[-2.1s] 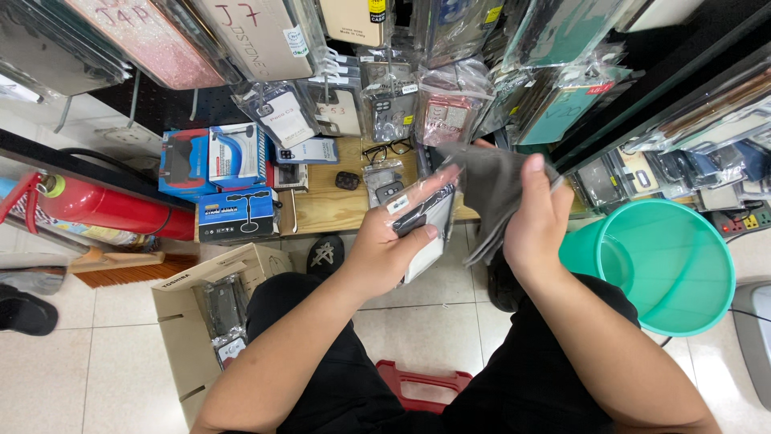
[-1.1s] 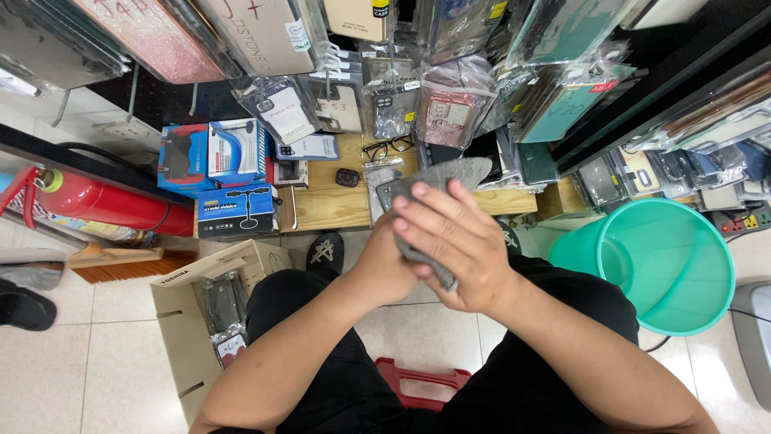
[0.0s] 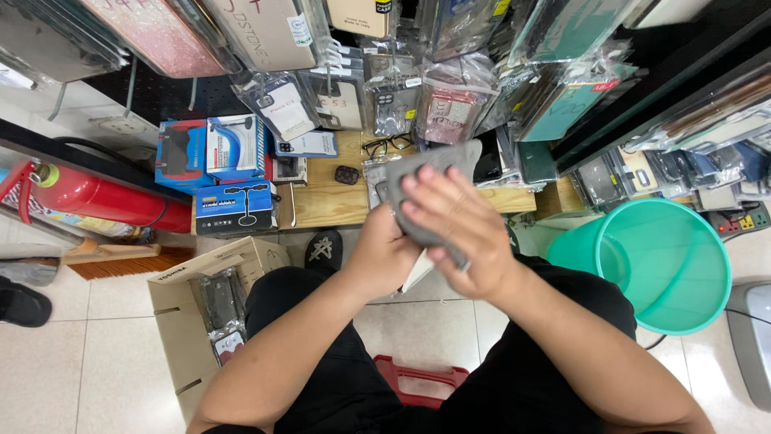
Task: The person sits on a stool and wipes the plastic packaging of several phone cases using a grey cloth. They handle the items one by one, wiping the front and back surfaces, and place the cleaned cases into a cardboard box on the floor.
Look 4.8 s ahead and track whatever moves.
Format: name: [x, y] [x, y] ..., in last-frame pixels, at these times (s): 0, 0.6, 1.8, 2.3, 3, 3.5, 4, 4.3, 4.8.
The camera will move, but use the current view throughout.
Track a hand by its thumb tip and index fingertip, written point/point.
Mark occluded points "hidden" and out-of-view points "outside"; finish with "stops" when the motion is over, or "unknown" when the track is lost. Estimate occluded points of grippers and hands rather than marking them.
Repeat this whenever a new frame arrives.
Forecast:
black-rimmed phone case in clear plastic sleeve: [418, 268] [419, 272] [420, 234] [430, 234] [421, 235] [408, 286] [422, 259] [424, 234] [418, 231]
grey cloth: [431, 187] [433, 199] [449, 192] [470, 193] [448, 193] [434, 204] [443, 192] [457, 192] [473, 179]
left hand: [428, 219]/[445, 191] [433, 225]/[445, 194] [434, 220]/[428, 161] [443, 228]/[442, 163] [453, 223]/[468, 212] [431, 228]/[454, 206] [430, 228]/[454, 203] [437, 224]/[435, 161] [426, 215]/[423, 156]
right hand: [430, 260]/[402, 209] [434, 266]/[402, 218] [453, 206]/[442, 164] [480, 169]/[461, 150] [448, 226]/[426, 176] [417, 273]/[392, 212] [435, 240]/[412, 187] [464, 192]/[447, 154] [502, 162]/[474, 143]

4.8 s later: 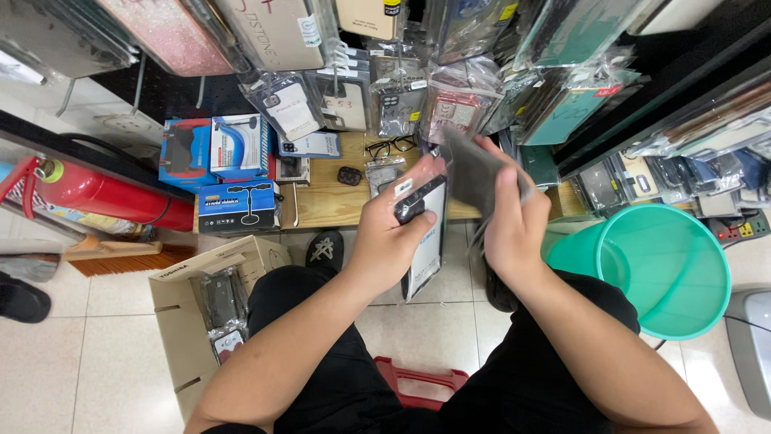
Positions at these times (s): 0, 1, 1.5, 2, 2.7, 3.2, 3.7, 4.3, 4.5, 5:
black-rimmed phone case in clear plastic sleeve: [424, 231] [369, 199] [389, 199] [340, 175] [386, 196] [330, 170] [399, 208] [414, 232] [393, 202] [345, 170]
grey cloth: [479, 181] [429, 212] [438, 218] [431, 220] [418, 215] [399, 231] [419, 211] [430, 215] [409, 232] [442, 249]
left hand: [432, 215]/[430, 157] [354, 158]/[339, 110] [390, 166]/[380, 148] [299, 147]/[302, 137] [376, 153]/[379, 143] [283, 142]/[294, 132] [396, 167]/[390, 152] [405, 172]/[424, 184] [363, 159]/[388, 169] [288, 125]/[312, 129]
right hand: [510, 164]/[481, 145] [434, 237]/[412, 203] [449, 215]/[422, 196] [442, 223]/[415, 203] [408, 272]/[391, 215] [392, 299]/[372, 253] [414, 238]/[403, 196] [421, 235]/[412, 188] [394, 295]/[375, 243] [461, 227]/[416, 217]

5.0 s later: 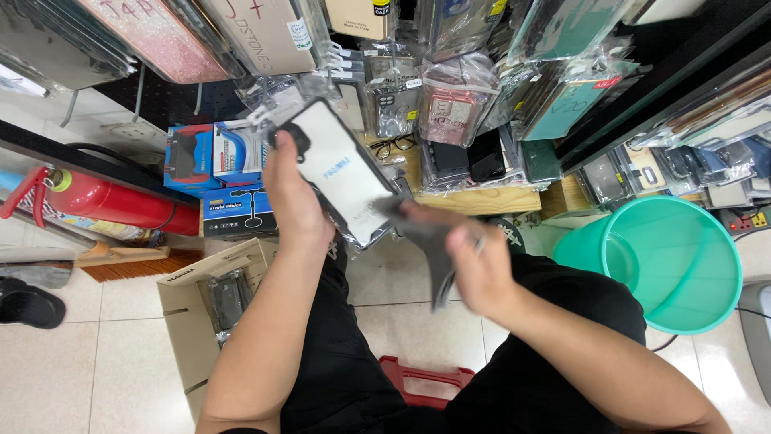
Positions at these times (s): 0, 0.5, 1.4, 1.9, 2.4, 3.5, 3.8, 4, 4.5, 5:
black-rimmed phone case in clear plastic sleeve: [337, 171] [424, 282] [332, 172] [409, 241] [343, 184] [329, 182] [309, 184] [341, 174] [376, 172] [396, 188]
grey cloth: [434, 247] [428, 190] [385, 254] [430, 211] [389, 267] [387, 257] [417, 264] [433, 245] [438, 237] [466, 226]
left hand: [278, 129]/[303, 131] [389, 186]/[423, 177] [277, 143]/[340, 129] [395, 180]/[400, 145] [318, 149]/[337, 132] [301, 139]/[317, 132] [244, 151]/[283, 132] [294, 159]/[308, 118] [429, 195]/[407, 174] [444, 199]/[421, 171]
right hand: [451, 225]/[409, 216] [414, 266]/[391, 196] [421, 311]/[366, 279] [456, 283]/[405, 211] [403, 334]/[363, 283] [402, 311]/[366, 266] [444, 239]/[426, 274] [460, 189]/[431, 201] [456, 185]/[433, 197] [508, 174]/[454, 158]

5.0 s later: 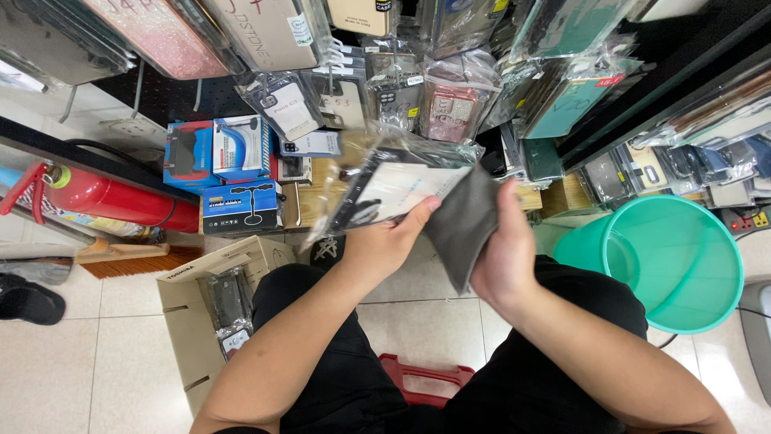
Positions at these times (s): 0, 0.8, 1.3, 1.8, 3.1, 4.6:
black-rimmed phone case in clear plastic sleeve: [395, 187] [405, 172] [446, 196] [418, 176] [419, 160] [434, 204]
grey cloth: [465, 225] [484, 206] [486, 215] [478, 211] [484, 219] [460, 193]
left hand: [443, 198]/[420, 170] [439, 199]/[426, 171] [446, 232]/[440, 223] [444, 212]/[434, 202] [433, 200]/[416, 170] [427, 199]/[446, 159]
right hand: [508, 173]/[453, 157] [540, 161]/[476, 140] [495, 180]/[462, 157] [492, 175]/[463, 155] [502, 181]/[464, 162] [453, 241]/[446, 170]

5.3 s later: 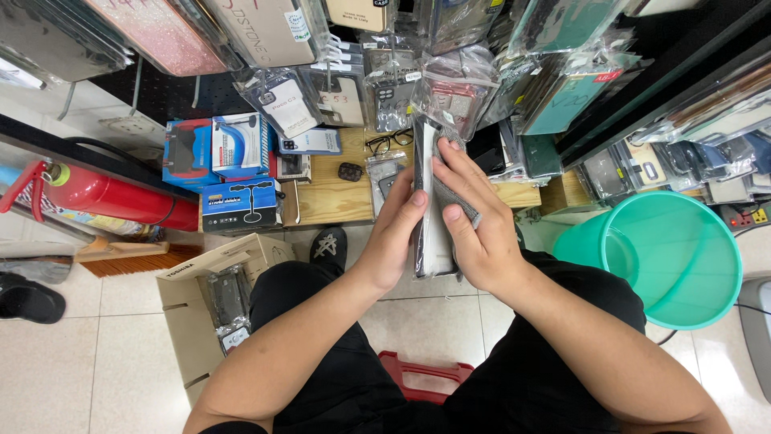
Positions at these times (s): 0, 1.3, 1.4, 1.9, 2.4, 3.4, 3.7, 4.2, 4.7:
black-rimmed phone case in clear plastic sleeve: [434, 199] [426, 198] [426, 199] [425, 199] [424, 200] [420, 195] [436, 204] [420, 189] [445, 222]
grey cloth: [453, 199] [444, 198] [444, 199] [442, 199] [441, 200] [437, 191] [463, 200] [471, 186] [471, 183]
left hand: [419, 188]/[435, 160] [417, 187]/[423, 163] [416, 186]/[422, 160] [415, 185]/[421, 160] [417, 185]/[422, 163] [407, 180]/[416, 155] [433, 200]/[442, 157] [406, 185]/[416, 150] [443, 219]/[458, 170]
right hand: [450, 204]/[433, 162] [427, 210]/[421, 171] [427, 210]/[421, 171] [427, 210]/[421, 172] [426, 212]/[420, 173] [428, 210]/[420, 167] [449, 194]/[445, 147] [514, 160]/[483, 139] [465, 211]/[460, 145]

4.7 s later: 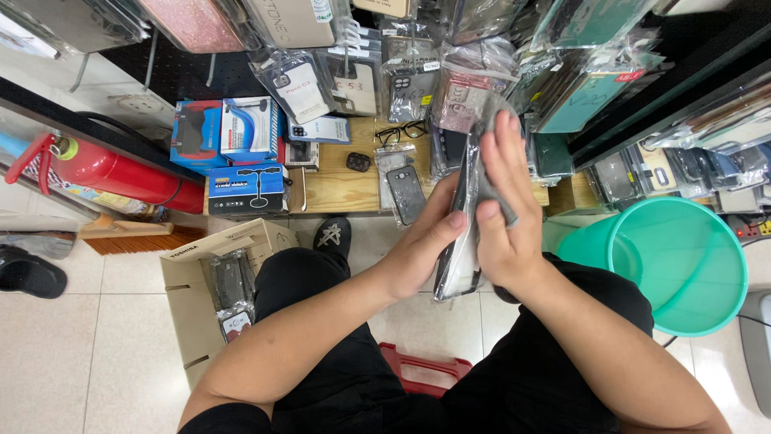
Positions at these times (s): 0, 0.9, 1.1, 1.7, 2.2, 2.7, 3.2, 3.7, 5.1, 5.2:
black-rimmed phone case in clear plastic sleeve: [463, 215] [459, 199] [453, 203] [455, 202] [455, 204] [438, 191] [409, 155] [366, 141] [442, 200] [460, 224]
grey cloth: [494, 175] [498, 181] [485, 193] [486, 205] [478, 199] [457, 198] [434, 227] [448, 193] [459, 188] [480, 176]
left hand: [462, 210]/[478, 163] [452, 193]/[466, 149] [451, 188]/[463, 145] [457, 188]/[464, 146] [454, 187]/[460, 151] [430, 174]/[443, 143] [382, 152]/[394, 117] [336, 133]/[342, 106] [445, 187]/[454, 151] [465, 216]/[473, 170]
right hand: [487, 204]/[484, 136] [512, 200]/[491, 139] [492, 220]/[469, 159] [491, 221]/[464, 165] [481, 209]/[456, 165] [450, 237]/[436, 175] [443, 296]/[408, 228] [499, 258]/[435, 196] [449, 240]/[438, 178] [469, 209]/[463, 147]

